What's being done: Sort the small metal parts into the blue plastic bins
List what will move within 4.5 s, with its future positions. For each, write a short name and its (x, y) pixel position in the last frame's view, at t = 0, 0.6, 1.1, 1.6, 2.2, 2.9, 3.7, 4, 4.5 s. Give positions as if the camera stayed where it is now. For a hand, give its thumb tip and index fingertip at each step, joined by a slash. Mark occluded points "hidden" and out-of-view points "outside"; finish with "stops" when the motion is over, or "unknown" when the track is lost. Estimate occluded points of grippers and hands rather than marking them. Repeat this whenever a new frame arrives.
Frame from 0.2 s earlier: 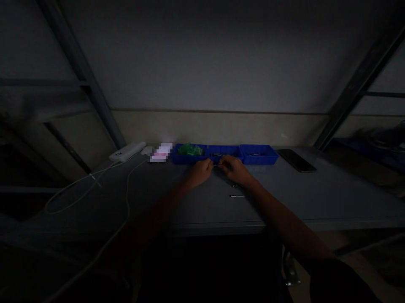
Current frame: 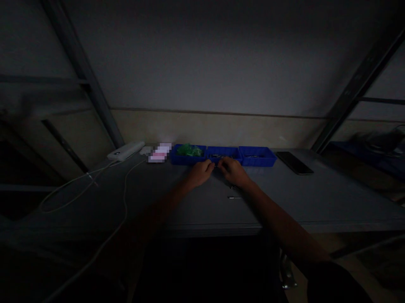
left hand: (213, 165)/(213, 171) (215, 165)/(214, 173) (216, 165)/(214, 169) (223, 170)/(225, 172) (218, 170)/(221, 173) (215, 165)/(216, 173) (216, 166)/(213, 175) (216, 164)/(213, 169) (215, 163)/(214, 169)
right hand: (220, 167)/(219, 168) (218, 167)/(216, 169) (219, 160)/(220, 167) (248, 148)/(246, 153) (242, 151)/(241, 152) (220, 166)/(218, 169) (217, 166)/(217, 170) (222, 159)/(222, 167) (220, 160)/(225, 170)

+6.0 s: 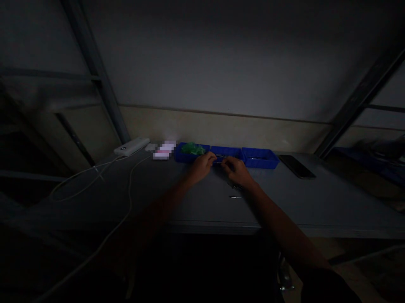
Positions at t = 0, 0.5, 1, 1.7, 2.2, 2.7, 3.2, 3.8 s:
small metal pin: (218, 163) (220, 162) (231, 156) hidden hidden hidden hidden hidden
left hand: (213, 159)/(217, 160) (217, 162)/(216, 163) (221, 168)/(222, 169) (228, 185)/(227, 186) (214, 161)/(217, 161) (218, 166)/(218, 164) (219, 166)/(220, 170) (229, 184)/(228, 184)
right hand: (223, 166)/(221, 166) (224, 161)/(224, 166) (235, 155)/(234, 158) (248, 152)/(248, 154) (221, 168)/(220, 170) (223, 163)/(224, 169) (225, 162)/(224, 165) (253, 155)/(254, 155)

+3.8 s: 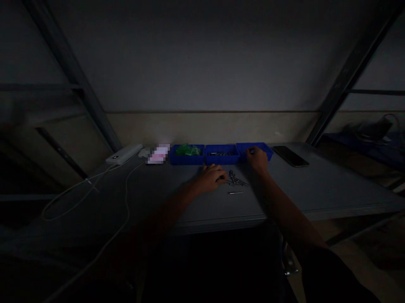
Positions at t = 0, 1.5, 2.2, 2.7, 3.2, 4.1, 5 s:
small metal pin: hidden hidden (220, 177) (215, 165) (218, 160) hidden hidden
left hand: (226, 181)/(226, 181) (214, 162)/(215, 160) (216, 176)/(218, 174) (211, 163)/(214, 160) (214, 162)/(215, 160) (222, 178)/(223, 179) (218, 167)/(219, 167)
right hand: (247, 149)/(249, 150) (220, 162)/(220, 165) (244, 147)/(244, 149) (228, 155)/(228, 154) (221, 159)/(221, 164) (245, 149)/(246, 150) (224, 166)/(222, 170)

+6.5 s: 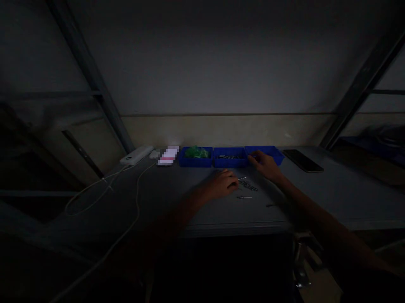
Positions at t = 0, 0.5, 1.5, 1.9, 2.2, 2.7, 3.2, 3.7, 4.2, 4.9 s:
small metal pin: (241, 178) (226, 169) (224, 165) (222, 165) hidden hidden hidden hidden hidden hidden
small metal pin: hidden hidden hidden hidden hidden (224, 177) (224, 170) (226, 165) hidden hidden
left hand: (236, 187)/(237, 188) (222, 169)/(224, 168) (221, 167)/(221, 167) (219, 164)/(220, 169) (218, 175)/(226, 174) (219, 176)/(220, 177) (219, 168)/(223, 170) (222, 166)/(223, 168) (227, 187)/(228, 184) (221, 164)/(222, 166)
right hand: (249, 159)/(250, 156) (231, 192)/(230, 175) (227, 165)/(225, 168) (226, 166)/(228, 170) (255, 148)/(255, 155) (233, 160)/(234, 163) (227, 170)/(226, 172) (229, 165)/(232, 171) (261, 148)/(262, 150) (226, 169)/(226, 171)

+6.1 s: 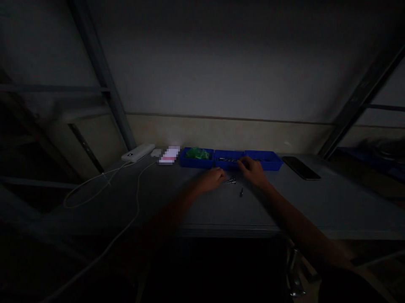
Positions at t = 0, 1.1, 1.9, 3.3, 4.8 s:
left hand: (225, 178)/(224, 180) (228, 185)/(229, 187) (223, 168)/(223, 174) (229, 184)/(228, 186) (225, 168)/(224, 176)
right hand: (238, 162)/(238, 164) (262, 151)/(258, 161) (228, 170)/(228, 174) (256, 156)/(258, 158) (230, 168)/(231, 173)

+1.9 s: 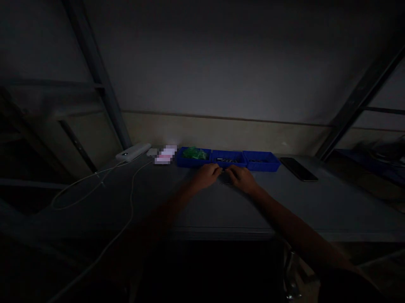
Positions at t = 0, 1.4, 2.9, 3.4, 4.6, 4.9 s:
small metal pin: hidden hidden hidden (225, 180) (224, 168) (227, 169)
left hand: (221, 169)/(220, 174) (226, 185)/(226, 187) (223, 169)/(221, 177) (224, 183)/(223, 181) (221, 167)/(222, 169) (226, 172)/(225, 175)
right hand: (226, 171)/(226, 175) (254, 157)/(257, 159) (227, 169)/(228, 174) (254, 155)/(253, 161) (227, 171)/(227, 174) (229, 168)/(231, 176)

